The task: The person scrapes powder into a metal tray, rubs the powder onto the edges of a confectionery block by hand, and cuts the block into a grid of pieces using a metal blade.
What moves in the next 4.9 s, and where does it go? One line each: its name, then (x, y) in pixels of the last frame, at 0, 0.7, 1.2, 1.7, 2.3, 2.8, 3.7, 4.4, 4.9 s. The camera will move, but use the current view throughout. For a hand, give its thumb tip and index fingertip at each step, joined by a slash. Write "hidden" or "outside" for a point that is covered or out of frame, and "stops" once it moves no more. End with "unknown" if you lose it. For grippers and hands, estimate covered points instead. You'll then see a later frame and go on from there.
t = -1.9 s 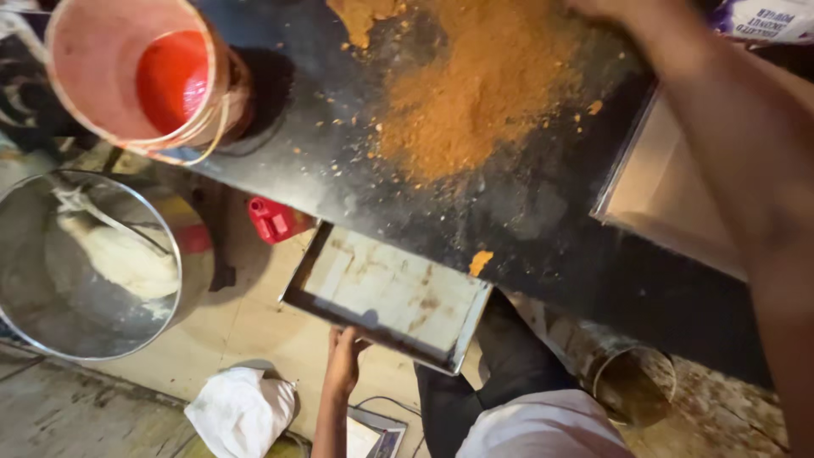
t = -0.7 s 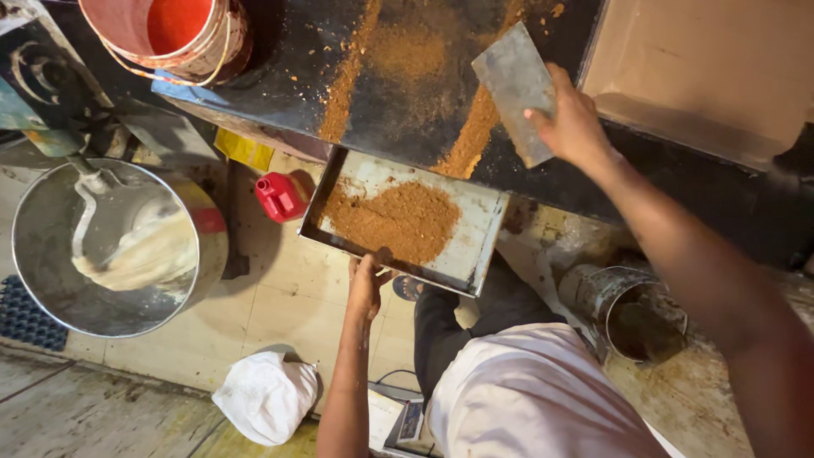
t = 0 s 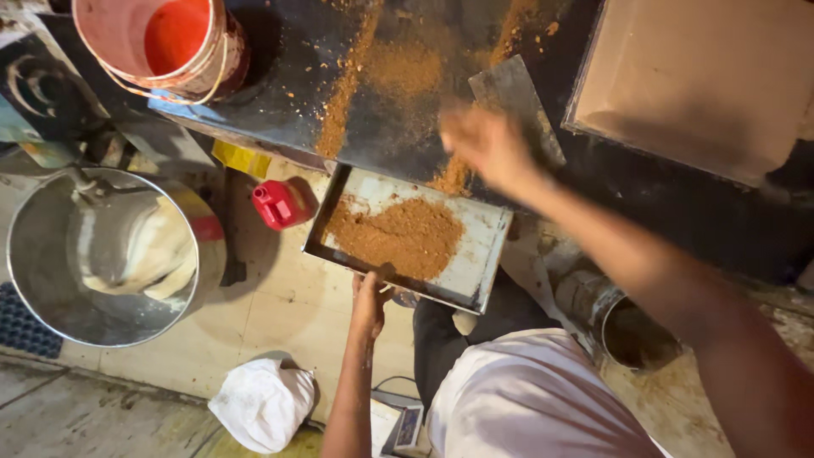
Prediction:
rectangular metal tray: (410, 237) (399, 248) (396, 241) (366, 232) (378, 221) (362, 285) outside outside outside
flat metal scraper blade: (519, 112) (551, 43) (464, 82) outside outside outside hidden outside outside
left hand: (375, 272)/(373, 262) (372, 284)/(370, 279) (373, 283)/(368, 277) (351, 297)/(343, 289) (359, 282)/(353, 273) (341, 359)/(339, 348) outside outside outside
right hand: (447, 143)/(454, 107) (525, 78)/(529, 59) (487, 120)/(475, 88) outside (412, 8)/(409, 2) outside outside outside outside

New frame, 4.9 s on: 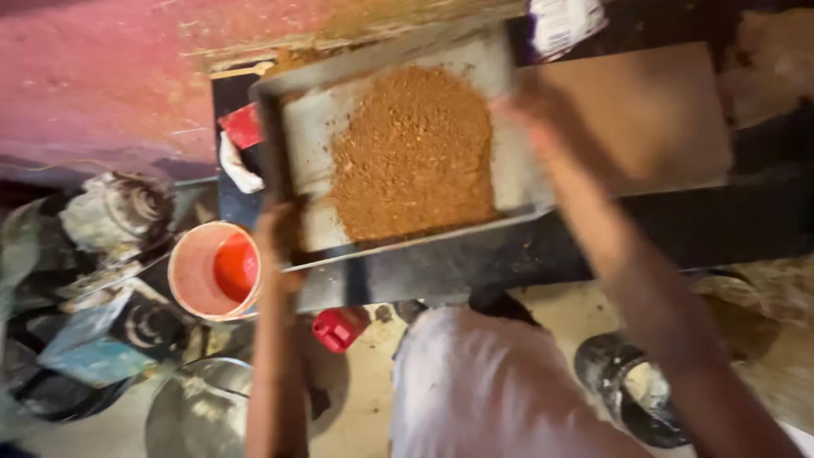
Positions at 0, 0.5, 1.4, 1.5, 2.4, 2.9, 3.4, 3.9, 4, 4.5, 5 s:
rectangular metal tray: (404, 146) (465, 159) (470, 242) (453, 185) (510, 165) (449, 198) (438, 188) (492, 177) (438, 206) (471, 201) (445, 213)
left hand: (345, 211)/(338, 188) (358, 215)/(357, 202) (286, 165)/(307, 172) (288, 161)/(310, 173) (362, 205)/(341, 184) (326, 226)/(350, 211) (328, 221)/(339, 212) (357, 224)/(364, 214) (319, 229)/(326, 215) (337, 243)/(321, 221) (325, 246)/(334, 229)
right hand: (534, 131)/(522, 114) (534, 135)/(521, 115) (586, 120)/(549, 105) (562, 123)/(533, 108) (534, 137)/(526, 110) (544, 132)/(536, 111) (546, 133)/(539, 116) (540, 133)/(532, 120) (546, 133)/(537, 121) (566, 158)/(551, 152) (536, 174)/(532, 148)

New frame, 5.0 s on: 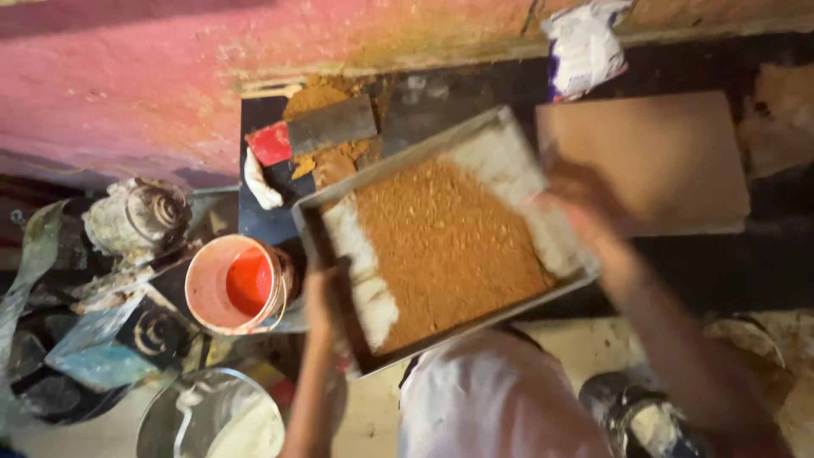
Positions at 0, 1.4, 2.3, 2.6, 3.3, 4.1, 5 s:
rectangular metal tray: (445, 242) (466, 219) (378, 180) (342, 158) (349, 149) stops
tan confectionery block on a board: (642, 165) (642, 165) (642, 165) (642, 165) (642, 165) (585, 194) (569, 202)
left hand: (325, 271)/(334, 253) (355, 259)/(344, 242) (301, 213)/(302, 204) (268, 186)/(270, 182) (528, 211)/(512, 204) (485, 222)/(498, 235) (486, 243)/(484, 246)
right hand: (536, 207)/(533, 182) (553, 174)/(533, 172) (486, 178)/(490, 163) (507, 239)/(501, 226) (791, 233)/(774, 255) (724, 204)/(676, 218) (699, 202)/(679, 226)

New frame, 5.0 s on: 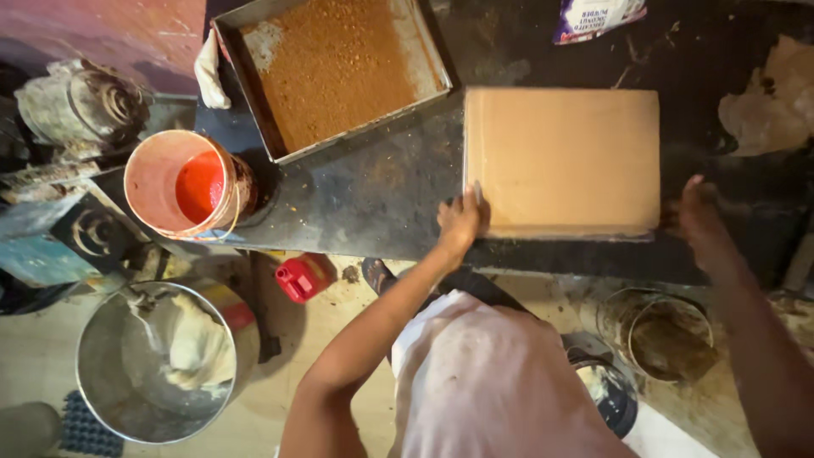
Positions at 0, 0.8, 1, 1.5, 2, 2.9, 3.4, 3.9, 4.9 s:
rectangular metal tray: (333, 57) (333, 57) (333, 57) (335, 67) (705, 147) (655, 174) (643, 185) stops
tan confectionery block on a board: (562, 162) (449, 220) (411, 245) (373, 273) (397, 230) (372, 140) (385, 148) stops
left hand: (467, 191)/(466, 197) (366, 295)/(400, 294) (322, 332)/(364, 323) (275, 367)/(323, 340) (281, 304)/(330, 286) (246, 199)/(292, 188) (247, 196)/(284, 197) (266, 201)/(253, 168) (261, 198)/(258, 169)
right hand: (696, 184)/(668, 208) (576, 179)/(556, 205) (497, 148)/(501, 132) (423, 120)/(431, 105) (721, 263)/(759, 264) (582, 219)/(631, 192) (583, 149)/(606, 128) (653, 132)/(639, 121) (470, 66)/(451, 62)

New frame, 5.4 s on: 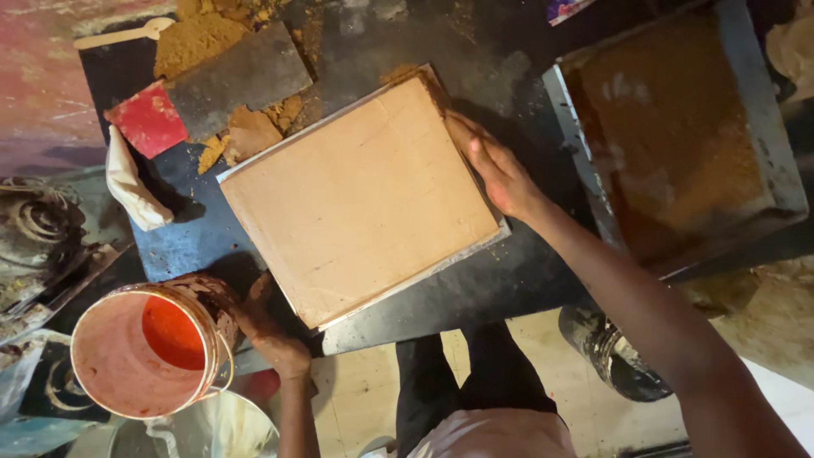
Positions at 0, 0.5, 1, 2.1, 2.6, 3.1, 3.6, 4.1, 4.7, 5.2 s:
tan confectionery block on a board: (361, 201) (361, 201) (361, 201) (361, 201) (361, 201) (372, 175) (388, 187) (402, 187) (418, 166) (418, 166)
left hand: (262, 342)/(227, 295) (268, 337)/(252, 282) (270, 335)/(257, 279) (275, 326)/(214, 296) (273, 331)/(210, 303) (254, 305)/(289, 284) (195, 219)/(191, 189) (268, 306)/(244, 282) (358, 306)/(261, 292) (375, 290)/(269, 282)
right hand: (472, 141)/(449, 118) (506, 217)/(487, 185) (516, 259)/(513, 208) (487, 135)/(459, 108) (545, 255)/(526, 234) (518, 227)/(505, 211) (507, 224)/(502, 198) (518, 135)/(516, 107) (602, 179)/(585, 147) (651, 129)/(643, 103)

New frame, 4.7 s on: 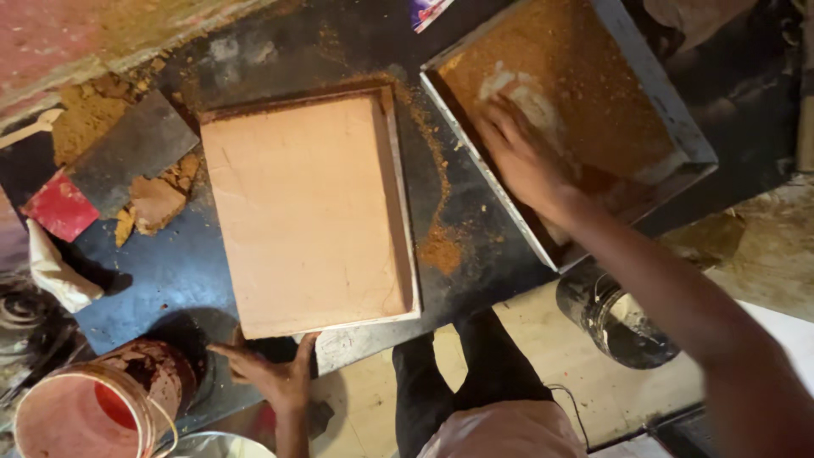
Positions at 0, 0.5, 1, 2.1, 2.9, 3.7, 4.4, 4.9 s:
left hand: (316, 329)/(211, 344) (324, 310)/(216, 333) (329, 308)/(223, 326) (324, 309)/(218, 323) (323, 310)/(216, 324) (331, 298)/(225, 310) (328, 300)/(225, 308) (326, 303)/(221, 315)
right hand: (508, 142)/(482, 115) (511, 87)/(500, 63) (382, 50)/(364, 36) (473, 153)/(471, 169) (505, 145)/(481, 124) (398, 132)/(387, 115) (423, 249)/(413, 215) (507, 161)/(531, 98)

